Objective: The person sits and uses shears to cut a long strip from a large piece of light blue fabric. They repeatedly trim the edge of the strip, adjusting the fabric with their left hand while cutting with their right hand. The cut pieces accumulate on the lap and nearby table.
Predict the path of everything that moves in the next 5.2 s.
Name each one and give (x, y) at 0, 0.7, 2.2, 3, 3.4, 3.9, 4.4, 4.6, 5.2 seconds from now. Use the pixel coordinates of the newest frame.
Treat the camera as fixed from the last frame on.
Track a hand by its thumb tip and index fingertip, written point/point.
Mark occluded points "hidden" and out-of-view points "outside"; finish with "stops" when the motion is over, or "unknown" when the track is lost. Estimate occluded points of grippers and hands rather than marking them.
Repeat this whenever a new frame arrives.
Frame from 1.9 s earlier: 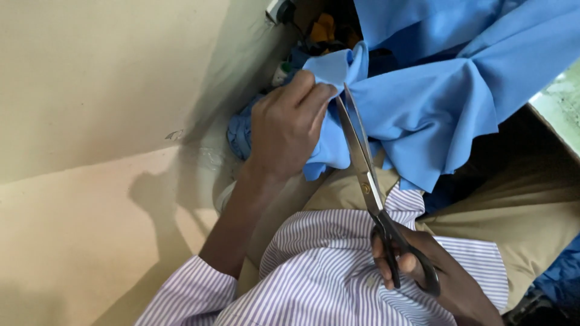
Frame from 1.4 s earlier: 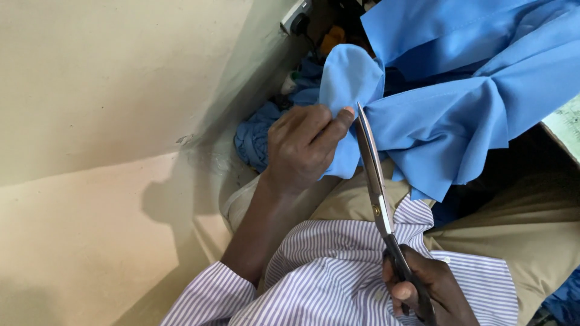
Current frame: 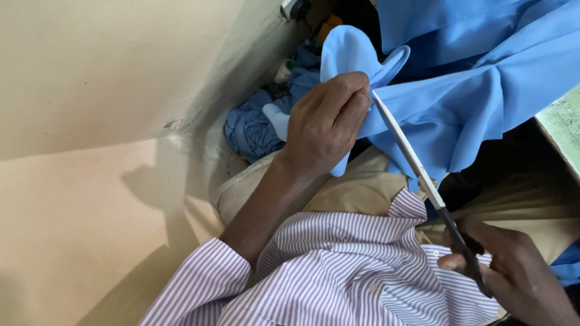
black-handled tailor's shears: (430, 188) (462, 193) (527, 203) outside (413, 199) (372, 199) (393, 184) (391, 191) (411, 200)
large light blue fabric: (449, 100) (456, 88) (504, 55) (444, 138) (427, 116) (403, 141) (403, 137) (415, 133) (427, 116)
left hand: (364, 88)/(362, 102) (421, 101)/(396, 92) (506, 52)/(482, 46) (318, 170)/(310, 161) (273, 119)/(273, 111) (288, 111)/(285, 129) (289, 106)/(287, 117) (303, 117)/(297, 116) (335, 106)/(314, 103)
right hand: (438, 259)/(447, 250) (469, 266)/(451, 269) (527, 271)/(483, 270) outside/(508, 268) (428, 276)/(416, 271) (390, 279)/(383, 261) (409, 257)/(418, 251) (413, 262)/(416, 257) (437, 265)/(412, 262)

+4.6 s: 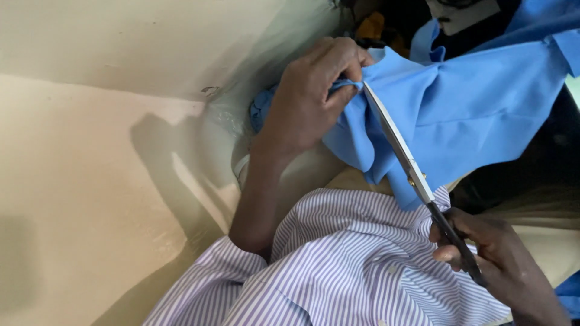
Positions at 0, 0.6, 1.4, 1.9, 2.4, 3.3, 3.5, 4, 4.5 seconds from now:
black-handled tailor's shears: (417, 180) (437, 190) (428, 190) (425, 200) (448, 195) (468, 178) (473, 179) (513, 182) outside
large light blue fabric: (467, 109) (475, 100) (502, 96) (518, 85) (512, 90) (510, 79) (515, 78) (529, 72) outside
left hand: (354, 86)/(353, 79) (385, 81)/(364, 76) (413, 67)/(414, 87) (428, 75)/(420, 93) (445, 79)/(455, 60) (417, 59)/(422, 79) (427, 54)/(421, 75) (515, 61)/(486, 61) outside
right hand: (431, 249)/(433, 247) (457, 252)/(428, 252) (452, 252)/(410, 255) (451, 271)/(414, 274) (469, 266)/(427, 264) (470, 247)/(476, 243) (480, 249)/(485, 251) (511, 247)/(480, 253) outside/(525, 268)

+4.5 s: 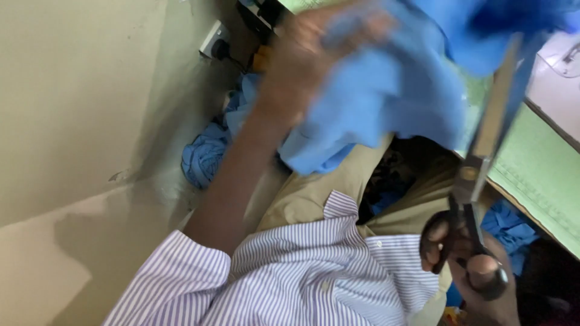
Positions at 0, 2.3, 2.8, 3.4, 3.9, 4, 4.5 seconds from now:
black-handled tailor's shears: (469, 175) hidden (386, 168) (344, 186) (301, 205) (291, 239) (273, 242)
large light blue fabric: (390, 86) (400, 129) (334, 138) (316, 121) (319, 140) (305, 151) (272, 149)
left hand: (371, 32)/(383, 10) (232, 163)/(236, 158) (238, 168)/(245, 168) (216, 159)/(225, 153) (208, 165)/(206, 160) (209, 166)/(202, 163) (192, 164)/(182, 179)
right hand: (484, 255)/(431, 237) outside (346, 213)/(378, 205) (402, 110)/(400, 119) (315, 272)/(328, 283) (317, 303)/(322, 305) (297, 320)/(303, 312)

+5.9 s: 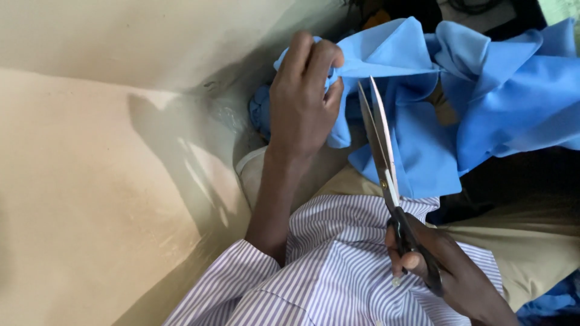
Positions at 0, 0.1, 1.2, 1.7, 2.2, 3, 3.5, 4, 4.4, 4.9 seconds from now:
black-handled tailor's shears: (389, 184) (386, 180) (419, 204) (404, 191) (408, 194) (579, 231) (488, 202) (385, 183) (390, 173) (395, 164)
large light blue fabric: (458, 104) (459, 106) (479, 112) (490, 105) (482, 93) (530, 102) (508, 94) (431, 111) (407, 110) (386, 115)
left hand: (329, 73)/(335, 70) (323, 72)/(330, 80) (377, 110)/(358, 114) (395, 87)/(396, 84) (403, 77)/(395, 90) (457, 65)/(452, 63) (368, 84)/(362, 77) (325, 84)/(331, 68) (327, 81)/(312, 79) (290, 78)/(295, 86)
right hand: (407, 252)/(384, 248) (402, 255)/(389, 247) (426, 266)/(404, 268) (421, 261)/(383, 256) (407, 260)/(398, 267) (565, 313)/(497, 281) (466, 273)/(437, 268) (403, 250)/(388, 249) (407, 244)/(406, 249) (407, 242)/(416, 234)

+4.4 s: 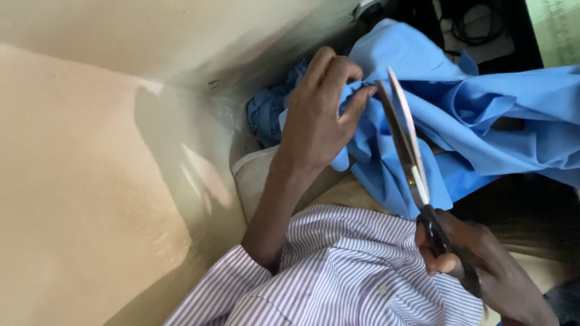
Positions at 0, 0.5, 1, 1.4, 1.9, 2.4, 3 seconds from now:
black-handled tailor's shears: (416, 182) (418, 174) (430, 174) (448, 192) (416, 213) (418, 206) (420, 210)
large light blue fabric: (453, 122) (435, 125) (435, 131) (466, 133) (516, 139) (522, 129) (508, 126)
left hand: (373, 86)/(360, 81) (336, 78)/(345, 86) (340, 78)/(343, 90) (361, 115)/(362, 95) (414, 117)/(407, 109) (423, 97)/(416, 108) (416, 91)/(422, 92)
right hand: (433, 253)/(423, 258) (427, 251)/(431, 244) (437, 248)/(448, 246) (454, 257)/(449, 260) (432, 275)/(392, 272) (442, 279)/(396, 269) (421, 275)/(412, 286)

